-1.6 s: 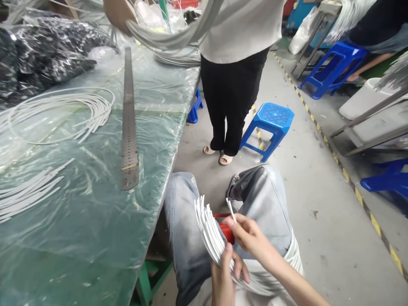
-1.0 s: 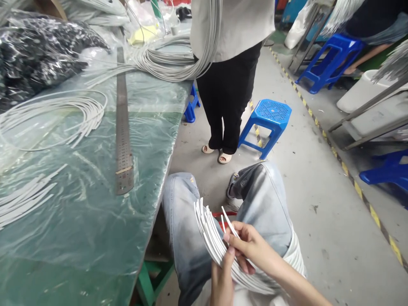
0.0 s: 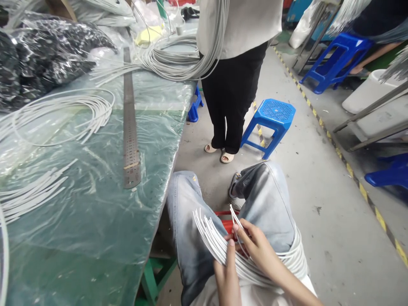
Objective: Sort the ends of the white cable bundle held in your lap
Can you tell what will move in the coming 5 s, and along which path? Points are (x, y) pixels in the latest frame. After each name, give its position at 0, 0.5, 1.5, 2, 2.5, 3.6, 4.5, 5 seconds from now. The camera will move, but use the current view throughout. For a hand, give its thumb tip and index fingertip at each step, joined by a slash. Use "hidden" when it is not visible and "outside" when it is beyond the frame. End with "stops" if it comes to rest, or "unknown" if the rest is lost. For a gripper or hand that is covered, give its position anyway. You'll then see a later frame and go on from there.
white cable bundle: (233, 263) (234, 259) (235, 261) (237, 261) (238, 261) (241, 257) stops
left hand: (232, 239)/(226, 234) (232, 238)/(227, 236) (233, 239)/(227, 237) (238, 241)/(237, 240) unknown
right hand: (232, 224)/(235, 237) (231, 217)/(232, 229) (234, 219)/(232, 230) (224, 227)/(232, 235) (226, 224)/(229, 234) (232, 221)/(233, 226) (234, 235)/(239, 244) (245, 244)/(244, 245)

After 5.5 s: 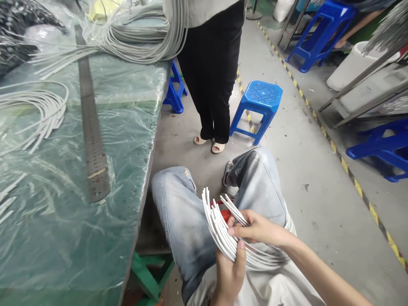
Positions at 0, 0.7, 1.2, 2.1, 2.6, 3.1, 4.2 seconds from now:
left hand: (240, 239)/(242, 231) (232, 226)/(240, 240) (244, 228)/(246, 230) (243, 232)/(251, 243) (240, 233)/(250, 243) (241, 231)/(244, 229) unknown
right hand: (227, 232)/(232, 230) (230, 213)/(234, 223) (228, 213)/(231, 223) (230, 217)/(235, 225) (240, 201)/(244, 213) (224, 221)/(230, 231) (230, 212)/(231, 220)

